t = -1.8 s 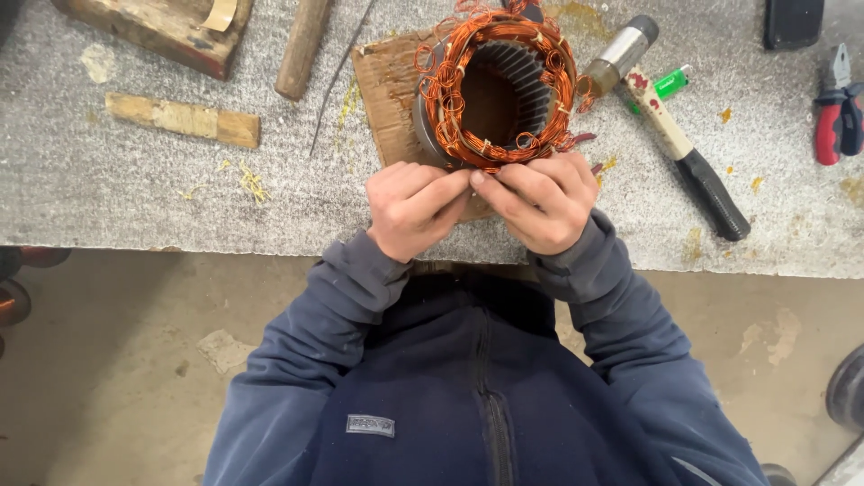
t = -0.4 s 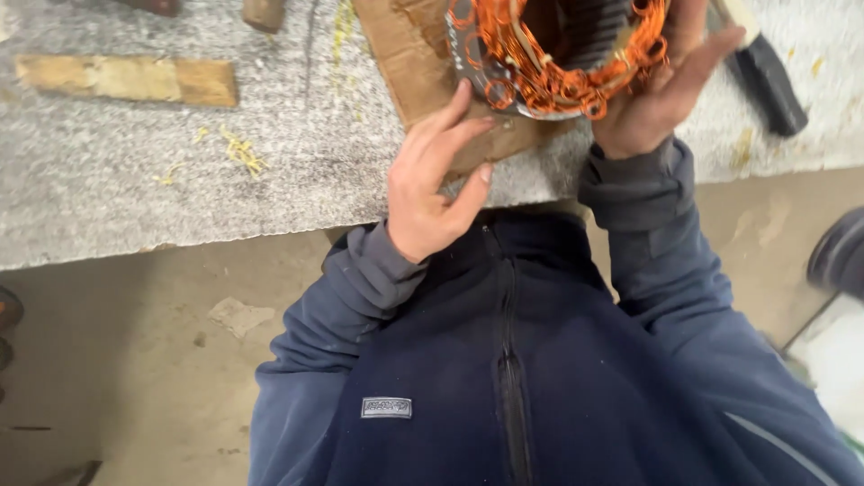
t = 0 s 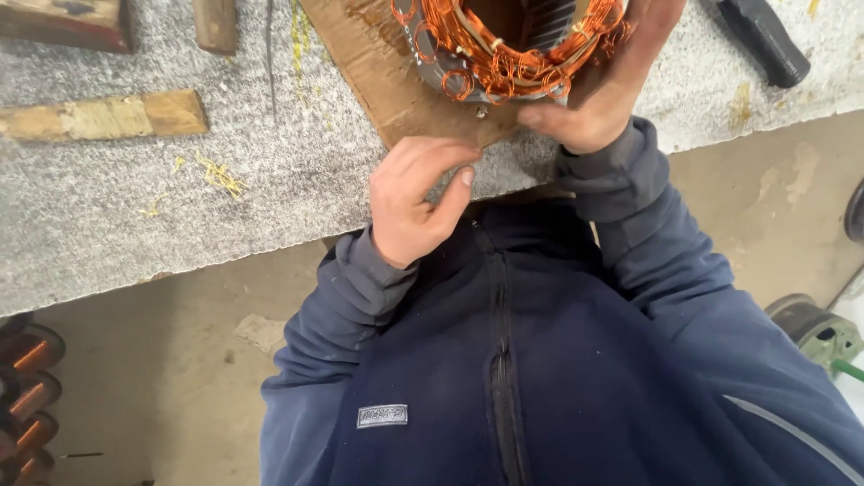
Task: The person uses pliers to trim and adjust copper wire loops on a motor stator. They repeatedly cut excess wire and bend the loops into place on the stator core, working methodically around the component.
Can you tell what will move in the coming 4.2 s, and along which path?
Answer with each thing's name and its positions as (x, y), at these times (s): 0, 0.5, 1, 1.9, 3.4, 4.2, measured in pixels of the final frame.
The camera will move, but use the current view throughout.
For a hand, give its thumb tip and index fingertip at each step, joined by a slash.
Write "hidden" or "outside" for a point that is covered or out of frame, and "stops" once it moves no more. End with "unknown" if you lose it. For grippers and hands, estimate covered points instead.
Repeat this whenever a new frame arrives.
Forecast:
motor stator with copper windings: (502, 20) (526, 3) (441, 43) (448, 48) (414, 55) (420, 30)
small red-handled needle-nose pliers: (577, 57) (577, 57) (577, 57) (577, 57) (577, 57) (611, 148)
left hand: (466, 169)/(473, 153) (476, 166)/(480, 145) (401, 177)/(321, 77) (405, 165)/(359, 121) (326, 133)/outside (438, 154)/(253, 25)
right hand: (526, 119)/outside (507, 114)/outside (465, 236)/(585, 139) (502, 176)/(545, 109) (568, 103)/(580, 34) (633, 150)/(606, 148)

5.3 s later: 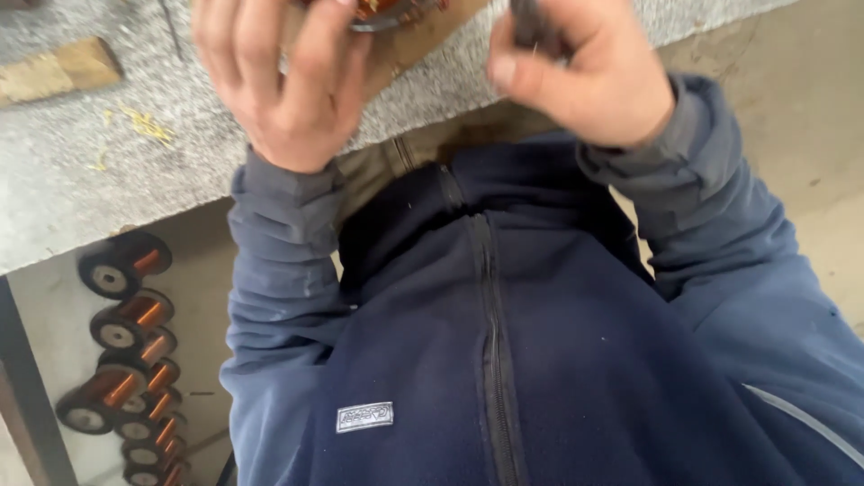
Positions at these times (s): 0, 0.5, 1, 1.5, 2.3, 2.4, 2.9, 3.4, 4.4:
motor stator with copper windings: (378, 8) outside outside outside outside outside outside outside outside
small red-handled needle-nose pliers: (533, 27) (498, 4) outside outside outside outside (382, 7) outside (472, 81)

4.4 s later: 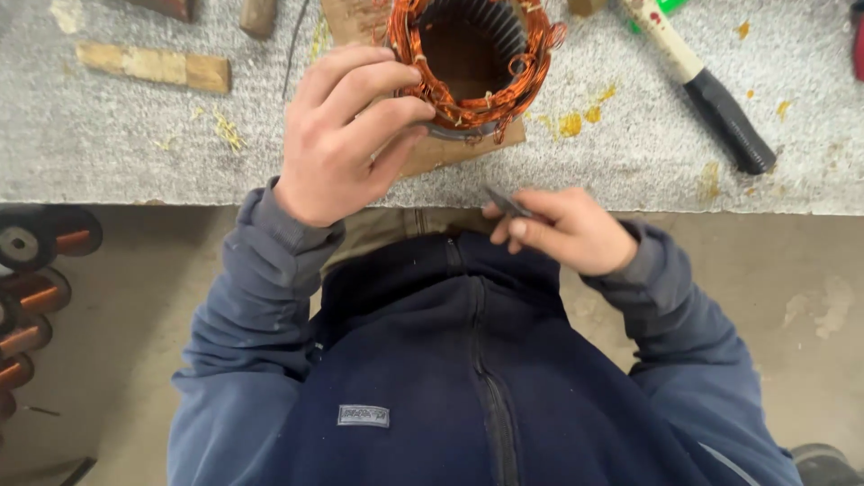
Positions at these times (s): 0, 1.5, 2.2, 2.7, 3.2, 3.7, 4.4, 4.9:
motor stator with copper windings: (468, 51) (475, 68) (472, 77) (458, 74) (467, 59) stops
small red-handled needle-nose pliers: (513, 208) (500, 167) (488, 187) (467, 279) (478, 259) (518, 239) (584, 206) (542, 137)
left hand: (413, 126)/(420, 110) (429, 137)/(446, 114) (445, 164)/(448, 148) (429, 170)/(439, 131) (437, 247)/(446, 227) (339, 168)/(332, 153) (396, 159)/(401, 143) (444, 125)/(468, 96)
right hand: (515, 224)/(491, 209) (488, 192)/(500, 188) (476, 192)/(465, 165) (468, 283)/(465, 264) (484, 271)/(471, 250) (475, 257)/(440, 226) (615, 223)/(583, 188) (612, 138)/(589, 127)

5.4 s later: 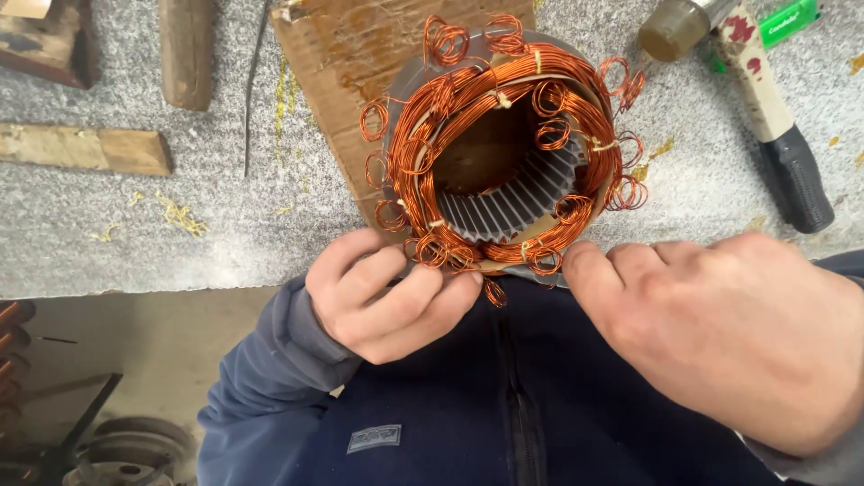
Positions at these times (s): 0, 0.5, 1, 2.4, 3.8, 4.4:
motor stator with copper windings: (502, 155) (511, 162) (509, 168) (490, 203) (501, 152) (508, 185)
small red-handled needle-nose pliers: (547, 275) (546, 285) (566, 294) (809, 327) (635, 242) (643, 243)
left hand: (438, 276)/(474, 276) (445, 280)/(485, 287) (471, 286)/(503, 280) (498, 344)/(471, 340) (209, 245)/(208, 233) (439, 321)/(478, 315)
right hand: (633, 295)/(616, 270) (626, 306)/(609, 278) (598, 307)/(587, 279) (779, 317)/(756, 315) (616, 231)/(632, 213) (523, 298)/(509, 306)

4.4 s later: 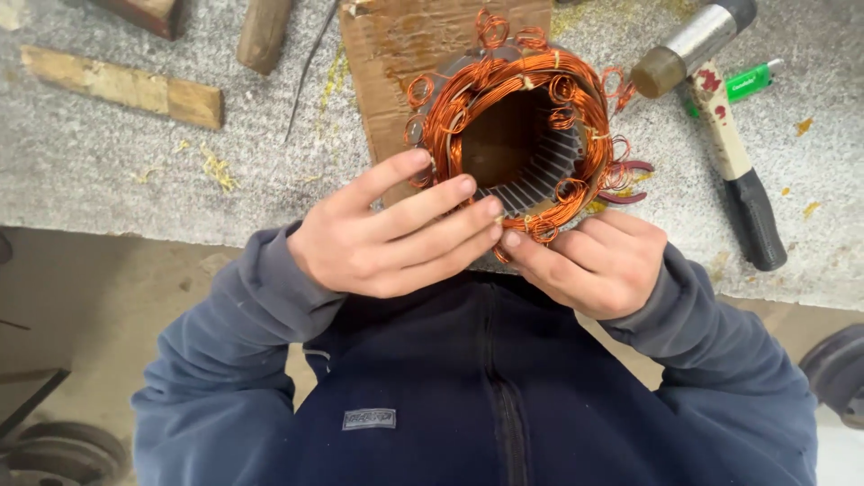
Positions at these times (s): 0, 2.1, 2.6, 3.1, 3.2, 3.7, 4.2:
motor stator with copper windings: (516, 142) hidden hidden (512, 200) (517, 196) (514, 191) (515, 198)
left hand: (452, 231)/(487, 220) (392, 213)/(408, 203) unknown

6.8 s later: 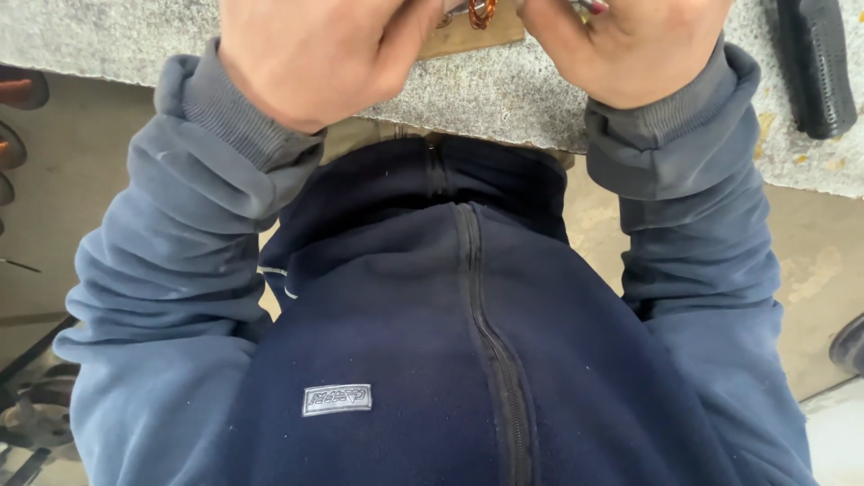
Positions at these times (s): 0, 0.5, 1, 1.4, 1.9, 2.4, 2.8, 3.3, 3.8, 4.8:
motor stator with copper windings: hidden (469, 1) outside outside outside outside outside outside stops

